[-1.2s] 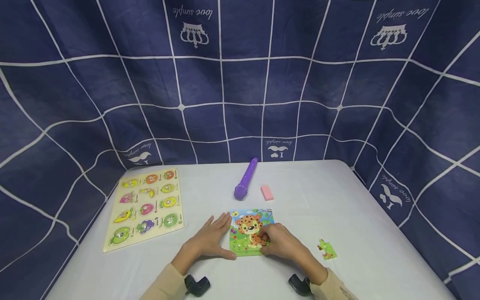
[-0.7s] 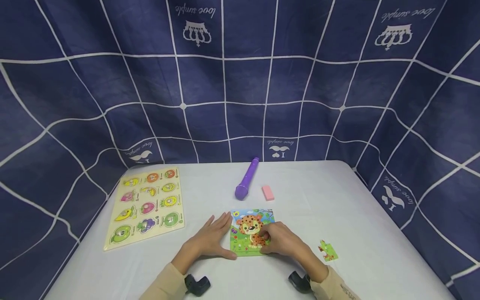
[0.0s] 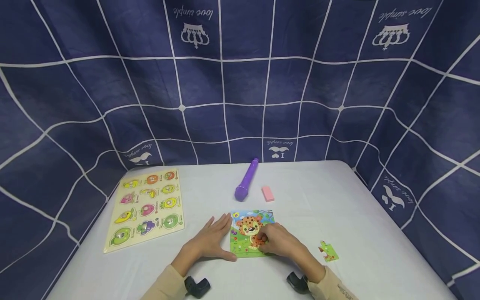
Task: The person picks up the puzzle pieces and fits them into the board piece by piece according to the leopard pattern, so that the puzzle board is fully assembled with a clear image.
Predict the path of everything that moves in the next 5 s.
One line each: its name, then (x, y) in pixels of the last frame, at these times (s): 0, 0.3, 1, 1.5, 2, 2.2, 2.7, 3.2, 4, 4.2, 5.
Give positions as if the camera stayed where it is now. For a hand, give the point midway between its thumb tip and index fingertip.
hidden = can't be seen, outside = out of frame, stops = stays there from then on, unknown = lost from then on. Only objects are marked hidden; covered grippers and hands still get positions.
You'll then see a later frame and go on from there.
green jigsaw piece with leopard tail: (329, 251) (329, 251) (329, 251) (329, 251) (329, 251) (329, 251) (329, 250) (329, 250) (329, 249) (328, 248) (284, 241)
right hand: (256, 248) (256, 245) (263, 250) (293, 249) (324, 251) (328, 252) (328, 257) (329, 258) (329, 257) (328, 256) (282, 245)

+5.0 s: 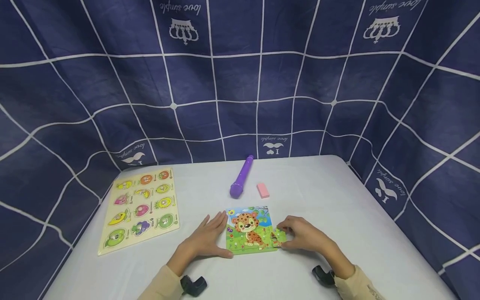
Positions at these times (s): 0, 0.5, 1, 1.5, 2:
green jigsaw piece with leopard tail: (279, 238) (268, 238) stops
right hand: (277, 241) (264, 242) stops

